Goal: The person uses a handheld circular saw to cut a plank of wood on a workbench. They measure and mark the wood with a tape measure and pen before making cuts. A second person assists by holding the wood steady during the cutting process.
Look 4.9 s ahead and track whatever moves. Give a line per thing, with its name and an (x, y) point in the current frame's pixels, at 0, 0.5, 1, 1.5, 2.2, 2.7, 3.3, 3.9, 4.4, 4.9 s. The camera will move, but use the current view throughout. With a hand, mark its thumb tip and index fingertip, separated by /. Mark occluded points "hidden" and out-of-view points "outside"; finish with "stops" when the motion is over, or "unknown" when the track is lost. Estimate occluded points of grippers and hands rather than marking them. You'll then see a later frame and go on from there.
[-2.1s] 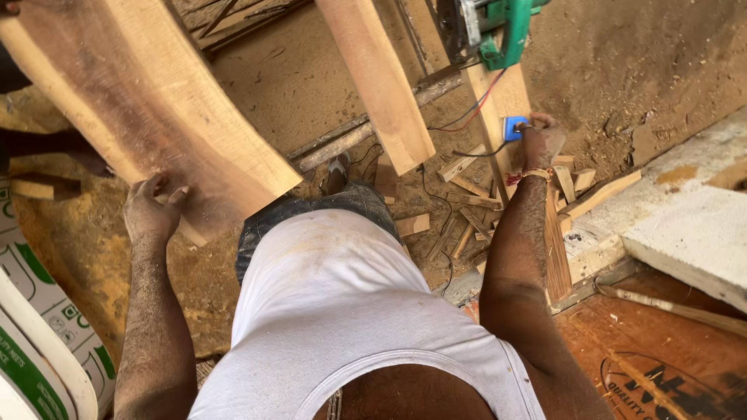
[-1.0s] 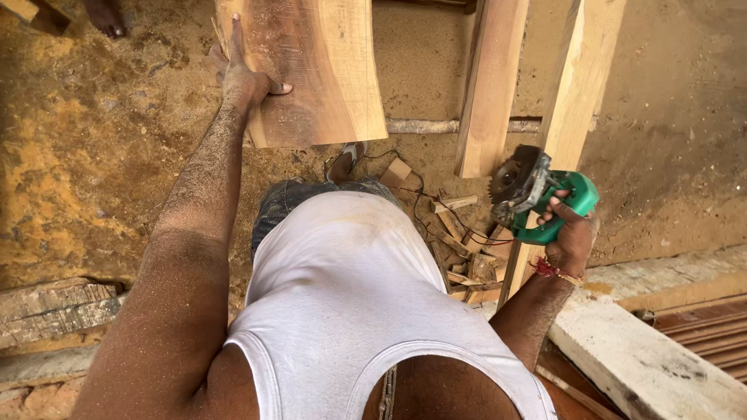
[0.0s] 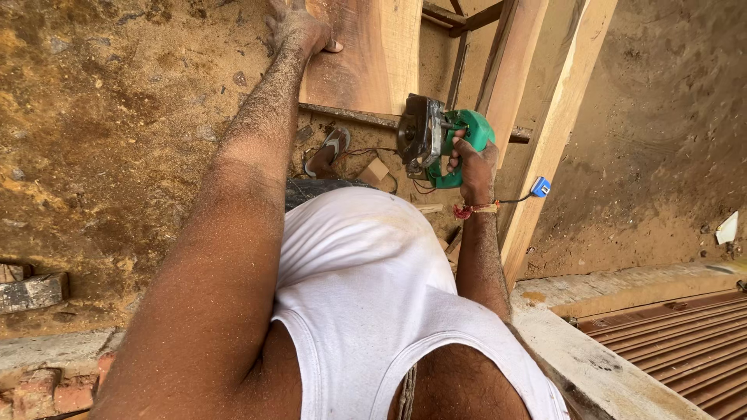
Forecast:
wide curved wooden slab: (364, 29) (366, 36) (368, 40) (375, 40) (386, 1) (390, 5) outside outside outside outside
green handheld circular saw: (444, 140) (443, 140) (442, 136) (444, 132) (445, 115) (449, 95) (451, 78) (457, 61) (462, 46) (465, 33)
left hand: (338, 43)/outside (341, 48)/outside (335, 42)/(308, 15) (348, 34)/(340, 30) (381, 27)/outside (381, 29)/outside (384, 35)/outside (379, 39)/outside (379, 42)/outside (381, 47)/(371, 5)
right hand: (456, 139)/(456, 135) (456, 141)/(457, 140) (456, 135)/(458, 133) (458, 134)/(458, 133) (461, 128)/(462, 128) (465, 106)/(467, 107) (470, 89)/(469, 89) (475, 70)/(474, 70) (480, 52)/(480, 52) (485, 37)/(484, 38)

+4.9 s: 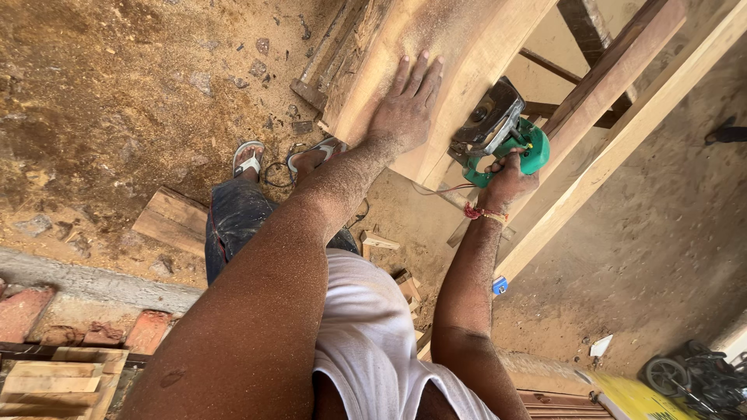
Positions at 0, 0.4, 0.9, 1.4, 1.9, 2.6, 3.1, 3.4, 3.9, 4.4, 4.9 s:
green handheld circular saw: (500, 134) (505, 129) (515, 117) (523, 108) (535, 99) (552, 78) (561, 74) (560, 69) (567, 60) (576, 47) (588, 41)
left hand: (427, 110)/(437, 70) (426, 115)/(440, 74) (427, 110)/(440, 68) (427, 109)/(441, 69) (428, 110)/(442, 71) (422, 114)/(436, 74) (423, 120)/(436, 83) (418, 123)/(432, 84) (415, 125)/(428, 87) (412, 129)/(424, 92) (404, 132)/(419, 95)
right hand: (515, 148)/(514, 150) (521, 144)/(520, 145) (530, 132)/(531, 131) (540, 125)/(541, 124) (554, 115)/(554, 114) (570, 95)/(572, 93) (581, 90)/(580, 89) (581, 85)/(577, 85) (589, 75)/(587, 75) (600, 61)/(595, 65) (607, 55)/(615, 50)

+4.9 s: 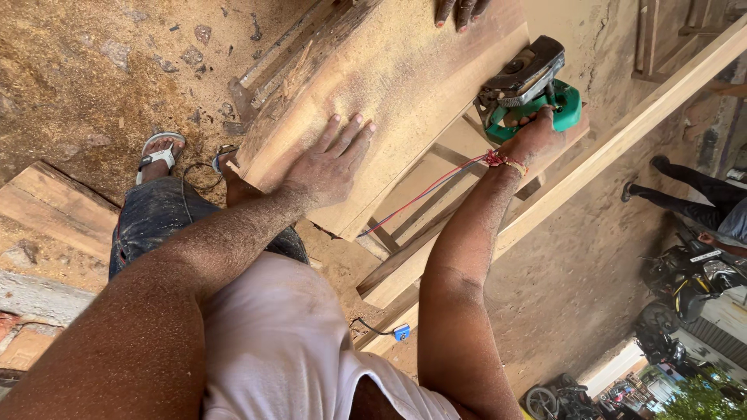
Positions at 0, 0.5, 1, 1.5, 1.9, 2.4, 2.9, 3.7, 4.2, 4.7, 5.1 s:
wide curved wooden slab: (391, 87) (376, 90) (363, 104) (343, 86) (375, 44) (412, 26) (412, 28) (466, 16) (488, 29) (444, 42) (421, 0)
green handheld circular saw: (530, 91) (559, 80) (528, 221) (460, 312) (446, 349) (417, 367) (403, 362) (446, 317) (396, 358) (346, 353) (315, 325)
left hand: (349, 170)/(365, 135) (335, 182)/(353, 142) (318, 186)/(331, 145) (320, 161)/(334, 119) (325, 149)/(362, 104) (362, 136)/(392, 129) (384, 129)/(394, 119) (436, 107)/(441, 124) (471, 135)/(473, 141) (408, 106)/(441, 129) (359, 65)/(387, 105)
right hand: (546, 107)/(553, 102) (574, 93)/(570, 94) (534, 250)/(543, 242) (464, 327)/(472, 322) (446, 361)/(453, 358) (417, 372)/(424, 368) (406, 364)/(411, 359) (446, 321)/(452, 317) (396, 362)/(401, 362) (340, 378)/(343, 378) (314, 363)/(314, 352)

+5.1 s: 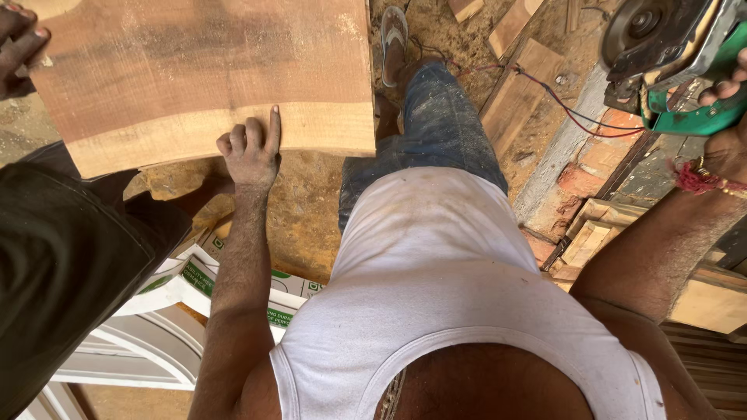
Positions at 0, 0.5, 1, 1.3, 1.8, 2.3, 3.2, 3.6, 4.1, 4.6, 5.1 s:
wide curved wooden slab: (210, 70) (207, 69) (206, 47) (230, 35) (255, 45) stops
green handheld circular saw: (679, 64) (633, 44) (559, 92) (523, 117) (506, 124) (487, 122) (490, 117) (489, 111) (491, 113) (558, 97) outside
left hand: (262, 132)/(274, 107) (260, 130)/(279, 95) (278, 117)/(278, 70) (442, 181)/(451, 151) (505, 167)/(553, 147) (495, 164)/(543, 139) (499, 160)/(546, 132) (496, 156)/(539, 128) (495, 159)/(542, 138) (503, 172)/(560, 150) (239, 229)/(240, 225)
right hand: outside/(744, 74) (703, 11)/(698, 30) (592, 76)/(590, 73) (563, 112)/(556, 116) (564, 118)/(539, 132) (540, 112)/(524, 123) (544, 105)/(526, 119) (533, 105)/(521, 118) (543, 112)/(530, 123) (615, 103)/(602, 103) outside

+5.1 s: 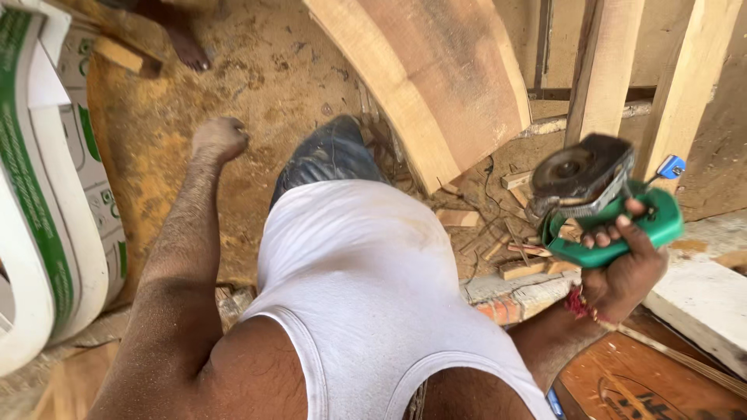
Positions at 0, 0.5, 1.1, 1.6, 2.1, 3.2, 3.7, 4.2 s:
green handheld circular saw: (605, 198) (520, 74) (395, 17) (370, 28) (384, 31) stops
left hand: (246, 134)/(242, 128) (270, 155)/(268, 154) (286, 159)/(283, 157) (293, 165)/(293, 165) (296, 167)/(296, 165) (304, 170)/(303, 169) stops
right hand: (621, 224)/(625, 208) (551, 67)/(547, 54) outside outside/(366, 3) (381, 3)/(385, 8) (387, 9)/(389, 13) stops

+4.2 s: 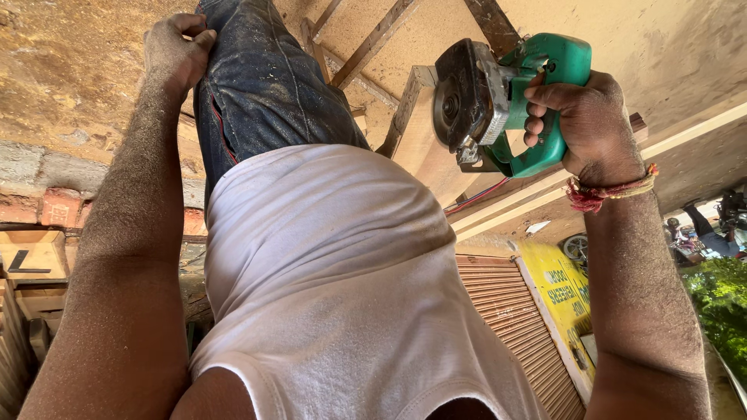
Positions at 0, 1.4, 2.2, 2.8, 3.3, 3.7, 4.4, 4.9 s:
green handheld circular saw: (509, 105) (509, 122) (537, 331) (491, 344) (534, 250) (559, 190) (547, 206) (547, 206)
narrow reddish wooden plank: (514, 196) (514, 196) (514, 196) (514, 196) (514, 196) (514, 196) (598, 212) (620, 221)
left hand: (210, 36)/(204, 28) (213, 22)/(206, 11) outside outside (150, 9)/outside (60, 100)/(46, 54) (158, 80)/(123, 31) outside
right hand: (535, 90)/(530, 93) (536, 106)/(528, 98) (544, 347)/(546, 330) (485, 346)/(492, 342) (528, 253)/(539, 249) (551, 194)/(564, 188) (484, 179)/(508, 184) (460, 191)/(470, 203)

